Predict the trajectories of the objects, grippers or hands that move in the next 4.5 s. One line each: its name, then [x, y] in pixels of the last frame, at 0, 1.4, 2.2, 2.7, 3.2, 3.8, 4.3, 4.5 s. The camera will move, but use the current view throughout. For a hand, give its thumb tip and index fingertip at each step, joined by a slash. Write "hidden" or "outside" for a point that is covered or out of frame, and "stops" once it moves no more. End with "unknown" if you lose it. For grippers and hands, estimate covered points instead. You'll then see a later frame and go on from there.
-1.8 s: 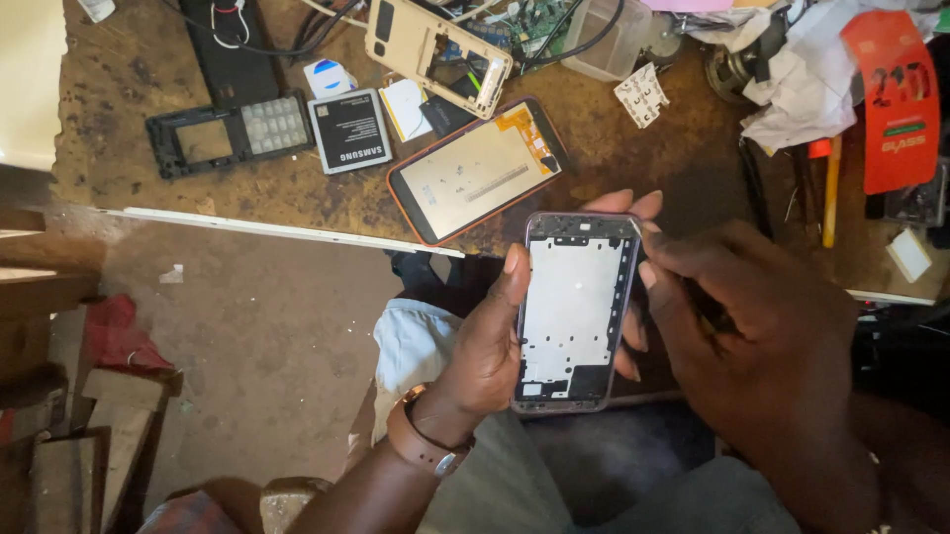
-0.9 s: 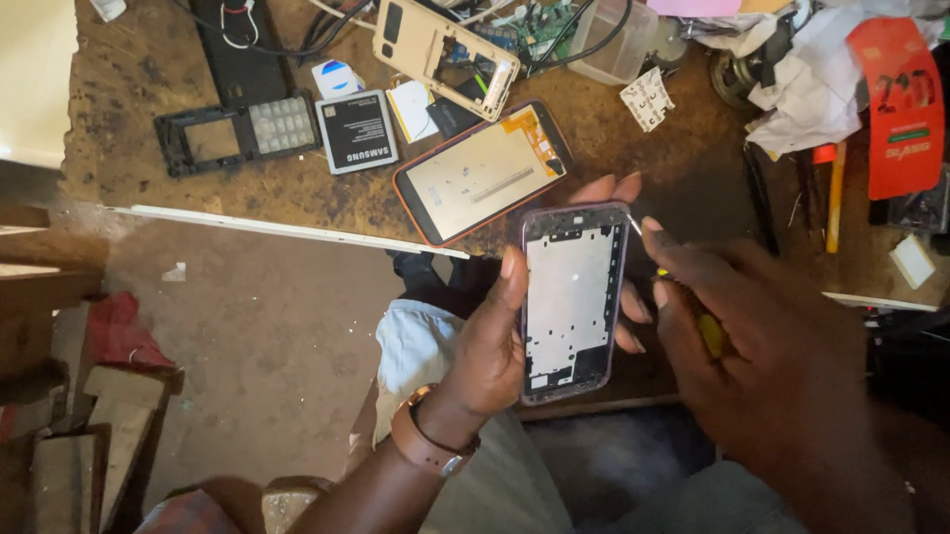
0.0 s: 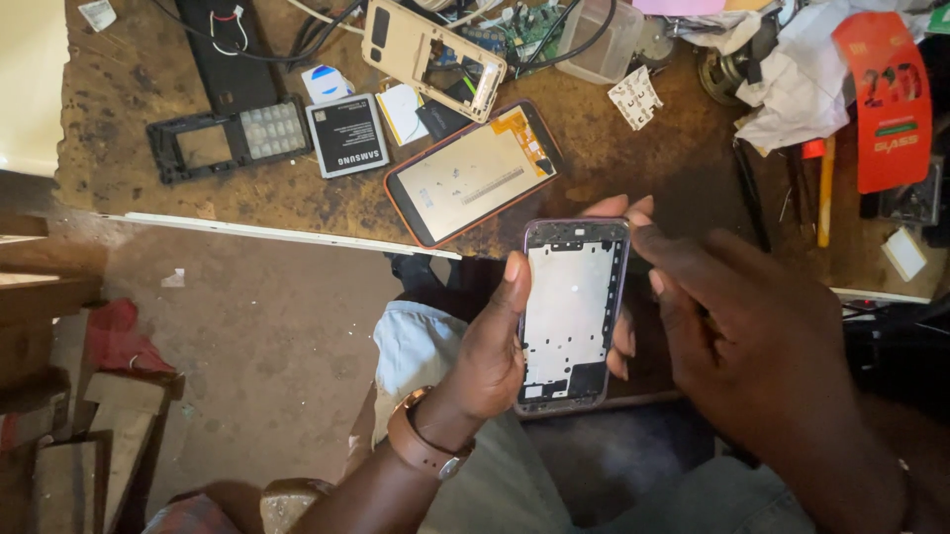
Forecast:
purple phone chassis with silver plate: [570, 316] [565, 312] [580, 325] [575, 331] [580, 336] [583, 342] [560, 323] [547, 315]
yellow and black screwdriver: hidden [674, 271] [681, 258] hidden hidden hidden [749, 315] [750, 321]
left hand: [518, 258]/[617, 200] [507, 264]/[616, 193] [519, 260]/[651, 222] [522, 256]/[639, 344] [538, 265]/[634, 358] [544, 270]/[643, 369] [496, 249]/[623, 211] [477, 243]/[597, 201]
right hand: [666, 281]/[639, 234] [698, 292]/[662, 231] [688, 277]/[637, 229] [654, 300]/[615, 235] [678, 280]/[613, 242] [665, 266]/[618, 250] [728, 289]/[703, 233] [650, 357]/[661, 208]

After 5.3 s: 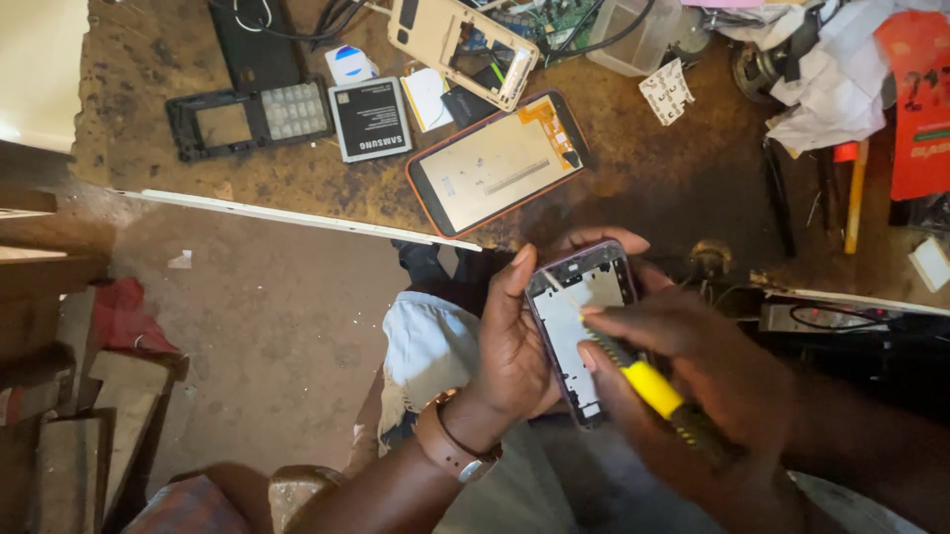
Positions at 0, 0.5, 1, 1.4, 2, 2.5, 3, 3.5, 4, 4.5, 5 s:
purple phone chassis with silver plate: [591, 329] [586, 329] [585, 322] [579, 324] [587, 323] [585, 323] [595, 337] [595, 337] [594, 348] [599, 348] [600, 358]
yellow and black screwdriver: [646, 381] [624, 400] [605, 407] [613, 395] [603, 398] [619, 394] [626, 426] [622, 406] [620, 422] [657, 370] [733, 361]
left hand: [526, 253]/[637, 248] [519, 241]/[629, 259] [537, 251]/[617, 262] [530, 255]/[627, 268] [545, 256]/[638, 274] [547, 256]/[636, 267] [558, 246]/[662, 286] [561, 237]/[657, 272] [572, 259]/[658, 302] [564, 237]/[633, 201] [578, 252]/[656, 261]
right hand: [588, 357]/[595, 316] [579, 383]/[565, 345] [568, 371]/[546, 337] [583, 367]/[566, 344] [575, 373]/[558, 347] [587, 355]/[570, 340] [578, 374]/[561, 369] [581, 361]/[567, 347] [567, 377]/[552, 379] [604, 331]/[597, 307] [657, 312]/[647, 307]

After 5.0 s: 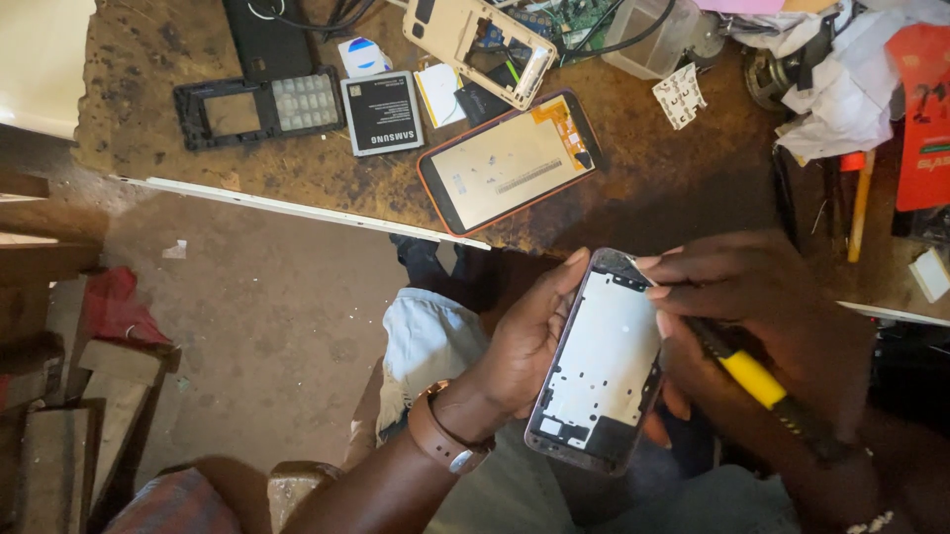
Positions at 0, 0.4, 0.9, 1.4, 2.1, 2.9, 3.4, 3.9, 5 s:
purple phone chassis with silver plate: [604, 360] [604, 380] [602, 392] [601, 396] [606, 395] [599, 400] [603, 404] [606, 401] [601, 391]
yellow and black screwdriver: [739, 366] [762, 361] [755, 366] [775, 337] [794, 357] [781, 359] [795, 354] [818, 345] [792, 368]
left hand: [585, 254]/[663, 264] [589, 259]/[673, 273] [603, 272]/[669, 319] [607, 280]/[654, 291] [600, 363]/[610, 289] [620, 284]/[696, 266] [603, 369]/[616, 299] [620, 296]/[686, 288] [616, 282]/[694, 245]
right hand: [664, 316]/[654, 311] [677, 321]/[665, 315] [656, 342]/[640, 317] [691, 349]/[647, 318] [802, 419]/[672, 343] [713, 363]/[648, 328] [785, 374]/[664, 333] [764, 374]/[716, 319] [693, 369]/[658, 336]

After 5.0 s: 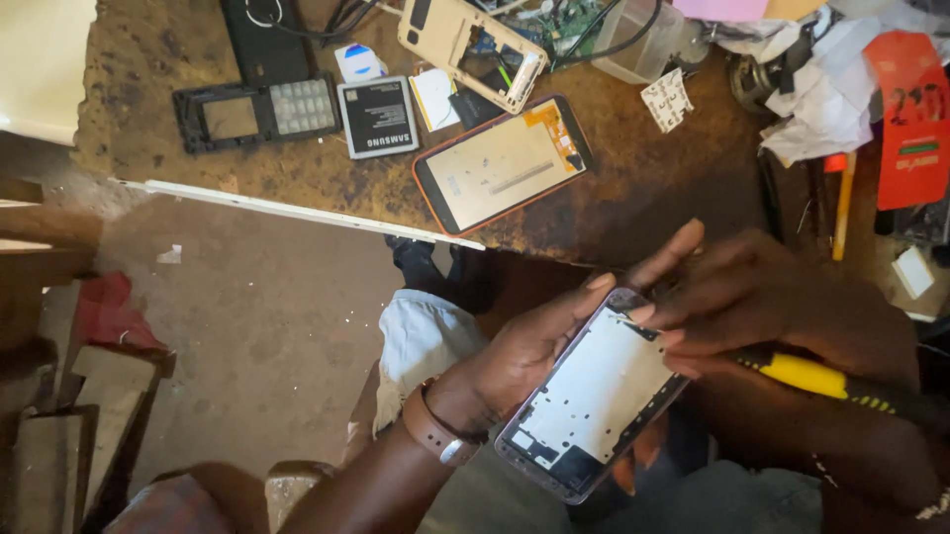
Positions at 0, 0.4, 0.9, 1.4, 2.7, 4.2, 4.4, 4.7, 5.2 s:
purple phone chassis with silver plate: [597, 393] [586, 387] [595, 390] [592, 387] [597, 381] [584, 377] [589, 375] [598, 375] [581, 378]
yellow and black screwdriver: [784, 368] [733, 384] [743, 368] [735, 378] [724, 368] [702, 394] [716, 377] [733, 358] [706, 386]
left hand: [610, 285]/[686, 248] [602, 275]/[684, 257] [603, 283]/[659, 300] [603, 275]/[649, 292] [597, 282]/[621, 292] [596, 259]/[677, 242] [595, 258]/[671, 234] [600, 261]/[667, 251] [594, 260]/[662, 271]
right hand: [687, 370]/[652, 338] [650, 389]/[611, 360] [640, 350]/[621, 348] [640, 358]/[623, 350] [634, 334]/[634, 337] [612, 381]/[607, 375] [631, 353]/[622, 349] [635, 319]/[635, 322] [613, 371]/[607, 367]

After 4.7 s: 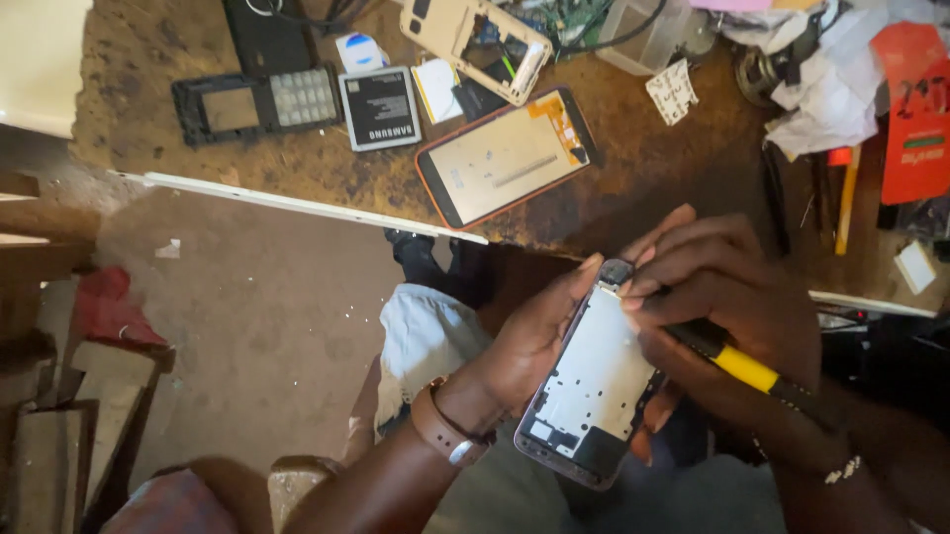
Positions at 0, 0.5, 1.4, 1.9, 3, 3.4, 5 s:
purple phone chassis with silver plate: [594, 375] [576, 378] [577, 375] [595, 370] [592, 350] [600, 348] [614, 342]
yellow and black screwdriver: [729, 359] [702, 388] [698, 395] [707, 364] [684, 366] [687, 369] [802, 329]
left hand: [597, 261]/[664, 250] [591, 260]/[658, 271] [590, 256]/[673, 235] [594, 257]/[667, 234] [591, 273]/[659, 203] [612, 287]/[668, 214] [584, 272]/[665, 242]
right hand: [631, 319]/[631, 322] [608, 371]/[602, 367] [603, 367]/[598, 358] [621, 295]/[631, 309] [628, 291]/[631, 274] [630, 308]/[631, 301] [720, 323]/[732, 311]

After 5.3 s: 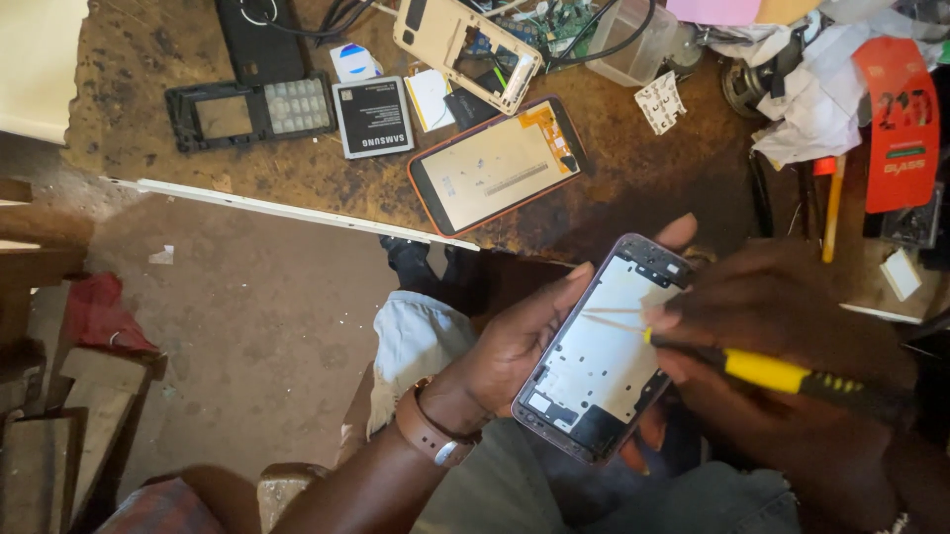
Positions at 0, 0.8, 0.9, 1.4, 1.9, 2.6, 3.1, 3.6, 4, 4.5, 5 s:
yellow and black screwdriver: [745, 365] [698, 395] [702, 390] [701, 371] [694, 377] [690, 383] [700, 377] [709, 385] [697, 383] [698, 385] [700, 367]
left hand: [585, 273]/[663, 299] [577, 272]/[659, 284] [580, 267]/[668, 240] [577, 263]/[662, 259] [575, 260]/[665, 243] [573, 264]/[668, 228] [575, 264]/[666, 219] [582, 265]/[679, 219] [573, 278]/[655, 241] [575, 265]/[669, 222] [578, 266]/[669, 237]
right hand: [662, 354]/[664, 323] [627, 372]/[627, 373] [630, 365]/[630, 367] [631, 338]/[645, 344] [625, 346]/[630, 343] [620, 356]/[613, 347] [629, 337]/[624, 328] [641, 348]/[649, 352] [625, 345]/[619, 331] [624, 346]/[625, 341] [635, 317]/[630, 310]

